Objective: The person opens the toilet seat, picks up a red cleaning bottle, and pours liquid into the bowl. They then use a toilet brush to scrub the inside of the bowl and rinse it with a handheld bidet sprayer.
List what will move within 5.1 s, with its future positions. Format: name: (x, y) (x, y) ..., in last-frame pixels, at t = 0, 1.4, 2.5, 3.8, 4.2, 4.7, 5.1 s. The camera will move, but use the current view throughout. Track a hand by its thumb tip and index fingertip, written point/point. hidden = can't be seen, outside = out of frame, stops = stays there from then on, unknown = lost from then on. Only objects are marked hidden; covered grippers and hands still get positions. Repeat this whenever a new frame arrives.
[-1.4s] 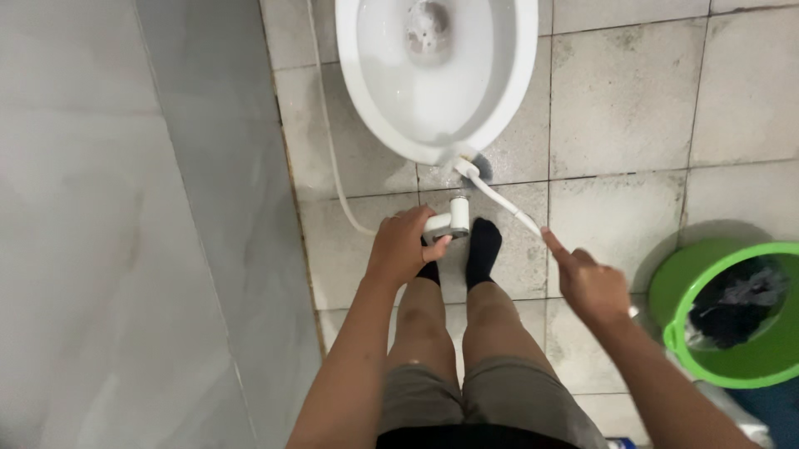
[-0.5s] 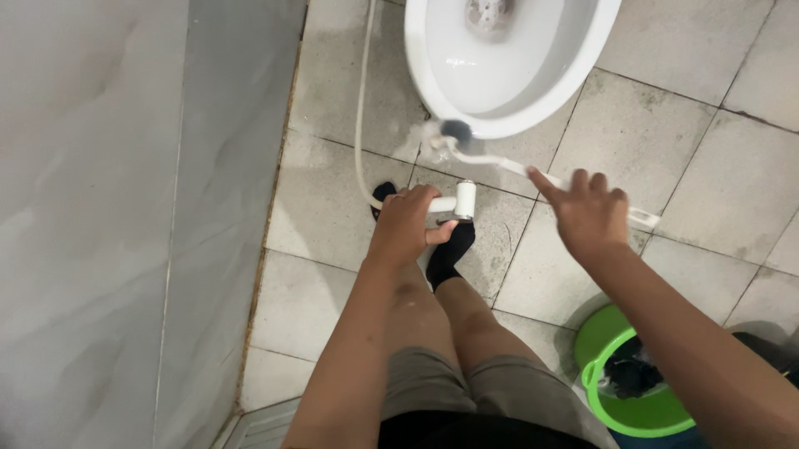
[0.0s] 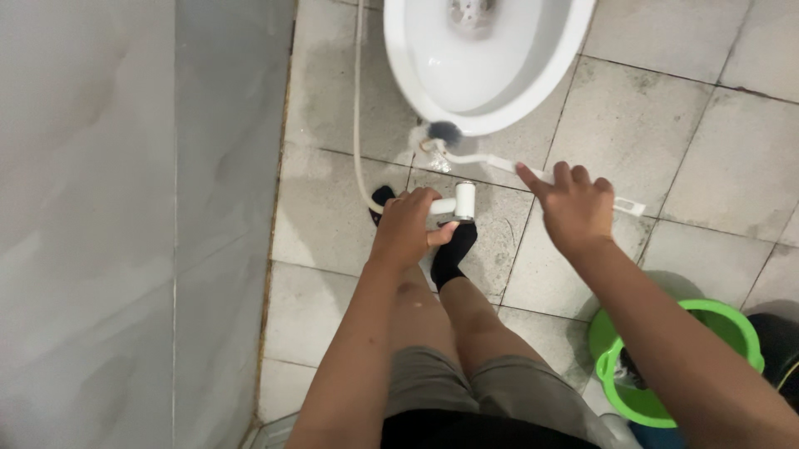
white long-handled toilet brush: (509, 166) (560, 147) (614, 174) (539, 104) (508, 110) (427, 43) (431, 123)
white handheld bidet sprayer with hose: (457, 203) (480, 186) (480, 177) (445, 130) (429, 123) (395, 72) (382, 56)
left hand: (459, 228)/(438, 202) (483, 207)/(462, 182) (480, 192)/(448, 187) (441, 136)/(421, 147) (423, 126)/(397, 142) (387, 82)/(365, 99) (373, 66)/(362, 80)
right hand: (565, 200)/(524, 168) (631, 155)/(573, 141) (678, 192)/(620, 173) (590, 143)/(562, 110) (532, 151)/(527, 128) (436, 79)/(437, 65) (442, 164)/(443, 141)

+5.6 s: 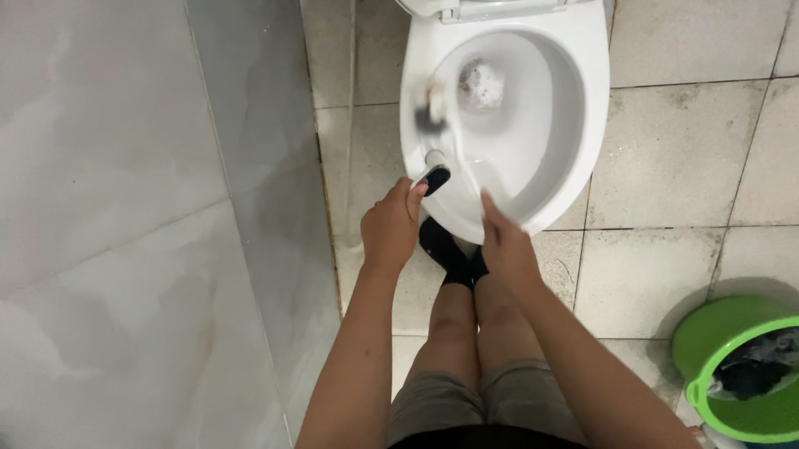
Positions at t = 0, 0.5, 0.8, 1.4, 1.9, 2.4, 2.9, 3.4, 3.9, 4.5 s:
white long-handled toilet brush: (466, 171) (460, 226) (465, 136) (443, 129) (547, 176) (521, 206) (553, 212) (590, 113) (442, 129) (508, 109)
white handheld bidet sprayer with hose: (432, 173) (435, 171) (431, 170) (423, 155) (437, 125) (497, 85) (594, 119) (550, 111) (448, 106) (477, 119)
left hand: (424, 185)/(415, 198) (427, 185)/(419, 192) (423, 184)/(413, 192) (414, 172)/(410, 177) (428, 141)/(425, 151) (484, 100)/(474, 111) (577, 130)/(548, 144) (530, 124)/(515, 132) (435, 124)/(433, 131) (462, 134)/(456, 140)
right hand: (485, 218)/(483, 187) (476, 263)/(473, 232) (478, 185)/(479, 158) (501, 181)/(468, 140) (574, 233)/(567, 200) (539, 262)/(537, 229) (560, 264)/(564, 234) (577, 166)/(591, 142) (444, 172)/(455, 145) (493, 162)/(506, 139)

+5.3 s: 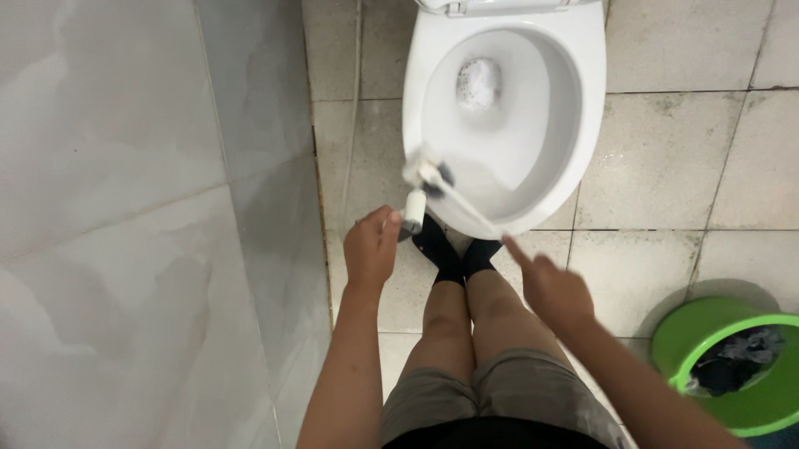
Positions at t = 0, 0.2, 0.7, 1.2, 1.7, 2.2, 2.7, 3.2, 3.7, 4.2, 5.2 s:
white long-handled toilet brush: (476, 215) (471, 232) (481, 267) (568, 243) (568, 219) (449, 191) (518, 84) (475, 199) (473, 127) (479, 173) (467, 243)
white handheld bidet sprayer with hose: (411, 217) (428, 238) (431, 261) (458, 254) (472, 234) (457, 212) (450, 186) (434, 151) (457, 110) (540, 101) (506, 251)
left hand: (398, 212)/(395, 228) (413, 230)/(411, 246) (419, 251)/(417, 259) (447, 243)/(440, 255) (478, 240)/(451, 239) (459, 227)/(436, 208) (450, 203)/(432, 190) (428, 165)/(422, 163) (443, 123)/(442, 131) (517, 112)/(508, 116) (500, 248)/(481, 253)
right hand: (532, 273)/(506, 235) (520, 286)/(495, 248) (537, 320)/(510, 283) (590, 315)/(585, 285) (587, 288)/(583, 254) (487, 242)/(476, 209) (517, 101)/(516, 98) (504, 235)/(497, 213) (486, 155)/(485, 136) (492, 209)/(488, 189) (477, 291)/(476, 270)

